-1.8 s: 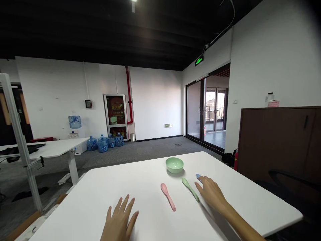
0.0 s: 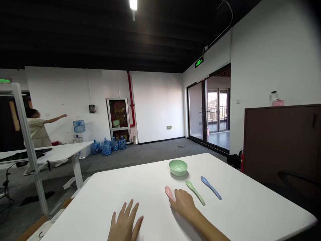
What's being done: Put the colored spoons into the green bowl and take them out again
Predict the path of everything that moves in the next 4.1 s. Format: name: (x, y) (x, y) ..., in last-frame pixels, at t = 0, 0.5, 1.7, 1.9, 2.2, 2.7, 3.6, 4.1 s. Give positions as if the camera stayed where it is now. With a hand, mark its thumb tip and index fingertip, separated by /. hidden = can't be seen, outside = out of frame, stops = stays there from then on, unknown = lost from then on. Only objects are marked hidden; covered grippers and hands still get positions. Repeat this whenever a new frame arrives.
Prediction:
pink plastic spoon: (170, 195) (173, 179) hidden hidden (180, 171) (180, 171) hidden hidden
right hand: (174, 198)/(176, 201) (178, 184)/(179, 189) unknown

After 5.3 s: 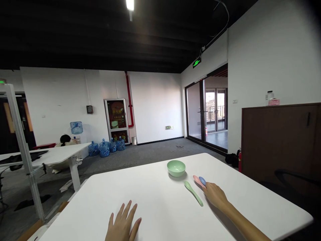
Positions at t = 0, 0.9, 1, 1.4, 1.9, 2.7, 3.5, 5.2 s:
blue plastic spoon: (203, 181) (203, 181) (203, 181) (205, 183) (192, 178) (173, 192) (173, 192) (176, 198)
right hand: (206, 189)/(199, 179) (206, 191)/(200, 185) (204, 186)/(204, 190) (214, 186)/(212, 187) (197, 181)/(199, 185) (180, 195)/(178, 197) (178, 195)/(179, 198) unknown

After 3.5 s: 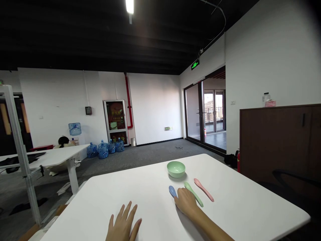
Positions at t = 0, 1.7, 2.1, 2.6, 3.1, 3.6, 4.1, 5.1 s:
pink plastic spoon: (204, 189) (204, 189) (200, 185) (194, 175) (177, 168) (176, 171) stops

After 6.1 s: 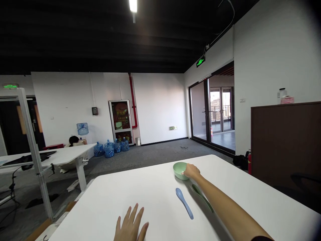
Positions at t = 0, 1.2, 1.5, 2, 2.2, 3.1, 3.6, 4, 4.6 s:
pink plastic spoon: (183, 173) (179, 186) (177, 194) (176, 198) (176, 199) (179, 206) stops
blue plastic spoon: (185, 203) (185, 203) (185, 203) (185, 203) (185, 203) (184, 198) (203, 185) (213, 185) (214, 186)
right hand: (184, 174)/(186, 169) (186, 193)/(188, 199) (185, 201)/(184, 206) (184, 207)/(182, 211) (184, 208)/(182, 213) (189, 203)/(186, 204) (207, 189)/(207, 192) (221, 189)/(219, 190) (221, 190)/(221, 191)

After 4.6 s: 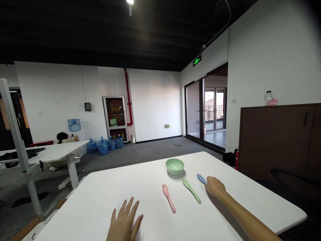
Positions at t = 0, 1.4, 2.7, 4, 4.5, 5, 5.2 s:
pink plastic spoon: (169, 198) (169, 198) (173, 168) (175, 168) stops
blue plastic spoon: (202, 179) (206, 185) stops
right hand: (209, 184)/(209, 185) (185, 191)/(186, 182) (179, 172)/(179, 176) (178, 164)/(181, 166) (184, 180)/(185, 174) (187, 193)/(187, 184) (187, 191)/(186, 184)

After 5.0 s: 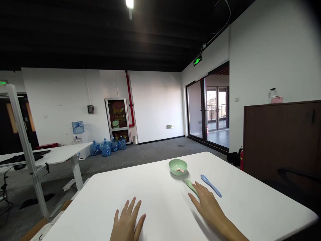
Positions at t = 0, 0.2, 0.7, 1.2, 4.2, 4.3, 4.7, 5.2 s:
pink plastic spoon: (180, 171) (180, 171) (180, 171) (178, 168) (197, 185) stops
green plastic spoon: (191, 185) (191, 185) (191, 185) (191, 185) (191, 185) (190, 185) (175, 187) (172, 190)
right hand: (191, 194)/(191, 185) (191, 192)/(190, 184) (182, 168)/(184, 169) (179, 169)/(181, 167) (199, 190)/(194, 186) (196, 189)/(194, 188) (180, 190)/(181, 195) (178, 194)/(178, 197)

